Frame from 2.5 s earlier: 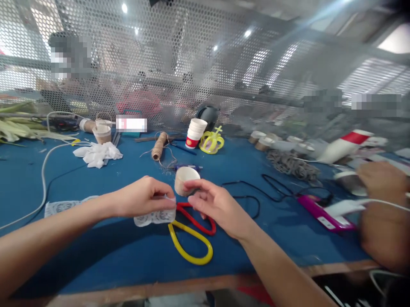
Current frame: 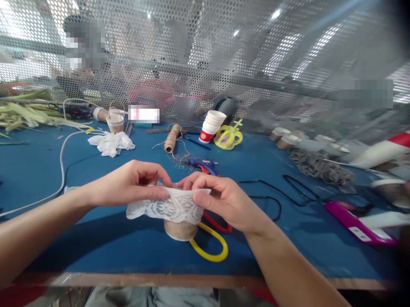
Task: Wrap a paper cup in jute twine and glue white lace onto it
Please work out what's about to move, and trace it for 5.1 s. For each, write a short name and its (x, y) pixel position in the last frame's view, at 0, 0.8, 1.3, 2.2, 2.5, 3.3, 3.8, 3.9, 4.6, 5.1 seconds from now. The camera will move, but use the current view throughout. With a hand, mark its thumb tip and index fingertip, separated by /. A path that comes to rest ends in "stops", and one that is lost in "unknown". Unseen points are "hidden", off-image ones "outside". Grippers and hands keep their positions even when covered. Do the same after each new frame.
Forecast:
jute-wrapped paper cup: (181, 220) (180, 198) (183, 230) (177, 228) (179, 238) (174, 232) (174, 235) (173, 237) (175, 225) (180, 237)
white lace strip: (168, 206) (163, 213) (171, 217) (165, 214) (168, 221) (165, 221) (165, 223) (165, 224) (166, 212) (169, 220)
left hand: (167, 195)/(167, 191) (163, 202)/(159, 205) (164, 206)/(165, 204) (167, 212)/(166, 201) (166, 218)/(164, 214) (166, 219)/(165, 214) (164, 222)/(162, 222) (164, 222)/(161, 222) (170, 209)/(171, 194) (168, 214)/(167, 211)
right hand: (193, 193)/(195, 200) (191, 204)/(193, 207) (199, 211)/(199, 212) (185, 207)/(188, 212) (192, 210)/(193, 215) (185, 214)/(189, 218) (190, 213)/(192, 217) (189, 213)/(190, 216) (184, 203)/(187, 209) (195, 208)/(196, 215)

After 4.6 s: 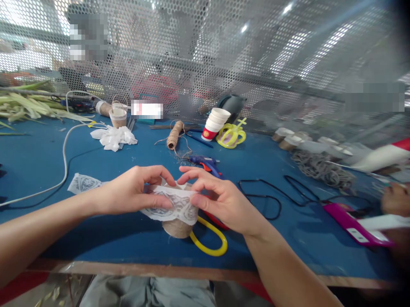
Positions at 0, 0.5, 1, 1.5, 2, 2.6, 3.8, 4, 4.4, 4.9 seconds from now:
jute-wrapped paper cup: (178, 218) (183, 230) (173, 206) (178, 195) (182, 191) (178, 196) (172, 176) (176, 169) (182, 162) (187, 156)
white lace strip: (169, 206) (172, 213) (166, 200) (163, 200) (166, 204) (164, 205) (151, 172) (151, 169) (150, 175) (124, 136)
left hand: (173, 204)/(174, 188) (172, 208)/(170, 205) (169, 202)/(169, 198) (163, 189)/(160, 178) (166, 205)/(168, 199) (167, 196)/(162, 205) (160, 161)/(153, 168) (159, 160)/(154, 158) (164, 167)/(154, 175) (127, 107)/(128, 110)
right hand: (187, 197)/(190, 203) (199, 202)/(199, 209) (174, 204)/(177, 208) (187, 199)/(190, 204) (188, 197)/(190, 202) (186, 202)/(189, 208) (171, 179)/(173, 161) (171, 177)/(177, 155) (176, 174)/(183, 145) (186, 172)/(190, 150)

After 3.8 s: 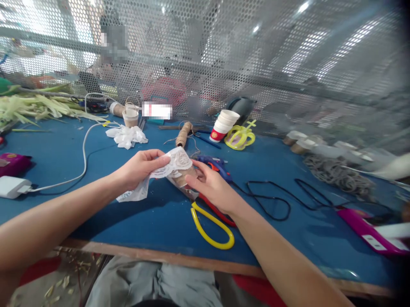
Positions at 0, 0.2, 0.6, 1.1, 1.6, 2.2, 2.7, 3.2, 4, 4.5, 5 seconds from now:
jute-wrapped paper cup: (184, 173) (187, 167) (193, 161) (197, 155) (200, 163) (210, 162) stops
white lace strip: (164, 168) (164, 166) (164, 170) (142, 135) (136, 142) (171, 167) (163, 177) (163, 181) (171, 154) (172, 187) (171, 195)
left hand: (173, 159)/(166, 164) (171, 157)/(166, 156) (177, 163)/(167, 170) (145, 108)/(147, 111) (142, 104)/(136, 113) (175, 165)/(178, 162) (164, 151)/(170, 150) (178, 166)/(179, 170) (177, 105)/(178, 105) (188, 160)/(181, 156) (185, 166)/(176, 177)
right hand: (183, 175)/(183, 160) (182, 174)/(187, 155) (187, 172)/(193, 145) (196, 170)/(200, 150) (196, 176)/(202, 166) (173, 177)/(179, 158) (183, 168)/(181, 176) (181, 170)/(180, 178) (191, 104)/(198, 118) (184, 146)/(188, 156) (181, 160)/(178, 155)

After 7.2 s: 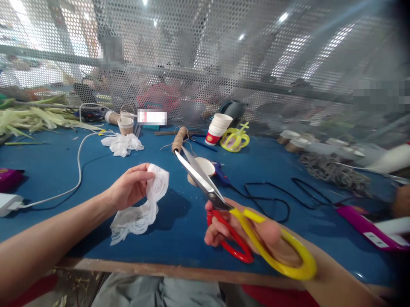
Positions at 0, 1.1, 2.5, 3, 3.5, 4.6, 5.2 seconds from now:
white lace strip: (146, 206) (140, 220) (150, 218) (152, 221) (147, 214) (141, 204) (141, 205)
red and yellow scissors: hidden (198, 207) (209, 222) (209, 222) (202, 208) (226, 217) (217, 219)
left hand: (157, 174)/(151, 177) (146, 212)/(148, 218) (173, 201)/(165, 205) (175, 201)/(166, 208) (167, 189)/(167, 192) (156, 169)/(159, 170) (158, 174)/(158, 175)

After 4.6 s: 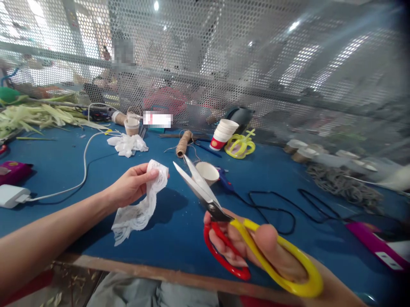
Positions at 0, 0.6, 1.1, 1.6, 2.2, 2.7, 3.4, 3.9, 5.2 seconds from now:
white lace strip: (145, 205) (144, 205) (145, 208) (142, 209) (142, 210) (141, 207) (151, 215) (176, 197) (187, 195)
white lace offcut: hidden hidden hidden hidden hidden hidden hidden (141, 172) (134, 152)
red and yellow scissors: (231, 224) (221, 225) (212, 222) (209, 222) (213, 225) (207, 213) (214, 221) stops
left hand: (161, 171)/(164, 172) (163, 176)/(162, 177) (168, 187)/(164, 192) (167, 188)/(162, 195) (169, 194)/(163, 200) (163, 180)/(157, 188) (173, 199)/(169, 190) (133, 135)/(130, 139) (134, 149)/(135, 138)
right hand: (267, 230)/(206, 224) (247, 223)/(200, 227) (234, 216)/(193, 224) (231, 217)/(190, 223) (215, 215)/(193, 232) (207, 218)/(201, 198) (172, 190)/(170, 194) (201, 169)/(200, 175) (199, 174)/(197, 179)

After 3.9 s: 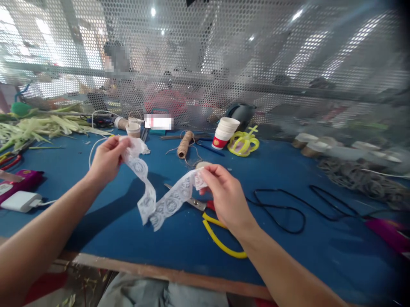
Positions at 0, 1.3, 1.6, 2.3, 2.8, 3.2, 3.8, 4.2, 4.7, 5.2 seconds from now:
jute-wrapped paper cup: (204, 166) (204, 166) (204, 166) (189, 169) (193, 166) stops
white lace strip: (176, 197) (185, 195) (183, 200) (152, 204) (152, 208) (152, 209) (151, 210) (157, 209) (174, 195) (169, 206)
white lace offcut: (141, 175) (135, 156) (133, 161) stops
red and yellow scissors: (211, 218) (211, 218) (211, 218) (211, 218) (211, 218) (211, 218) (217, 216) (247, 198) stops
blue hot glue gun: (226, 178) (226, 178) (226, 178) (226, 178) (221, 173) (230, 162) stops
left hand: (132, 139)/(129, 143) (135, 153)/(136, 142) (186, 203)/(183, 195) (167, 195)/(157, 200) (170, 201)/(158, 205) (171, 202)/(159, 206) (170, 203)/(158, 206) (180, 206)/(169, 206) (149, 195)/(151, 186) (144, 203)/(138, 202)
right hand: (199, 169)/(199, 175) (196, 174)/(195, 179) (192, 183)/(193, 186) (186, 174)/(190, 153) (224, 181)/(227, 178) (234, 169)/(237, 164) (211, 218)/(208, 207) (187, 202)/(184, 193) (198, 194)/(199, 193) (194, 204)/(198, 208)

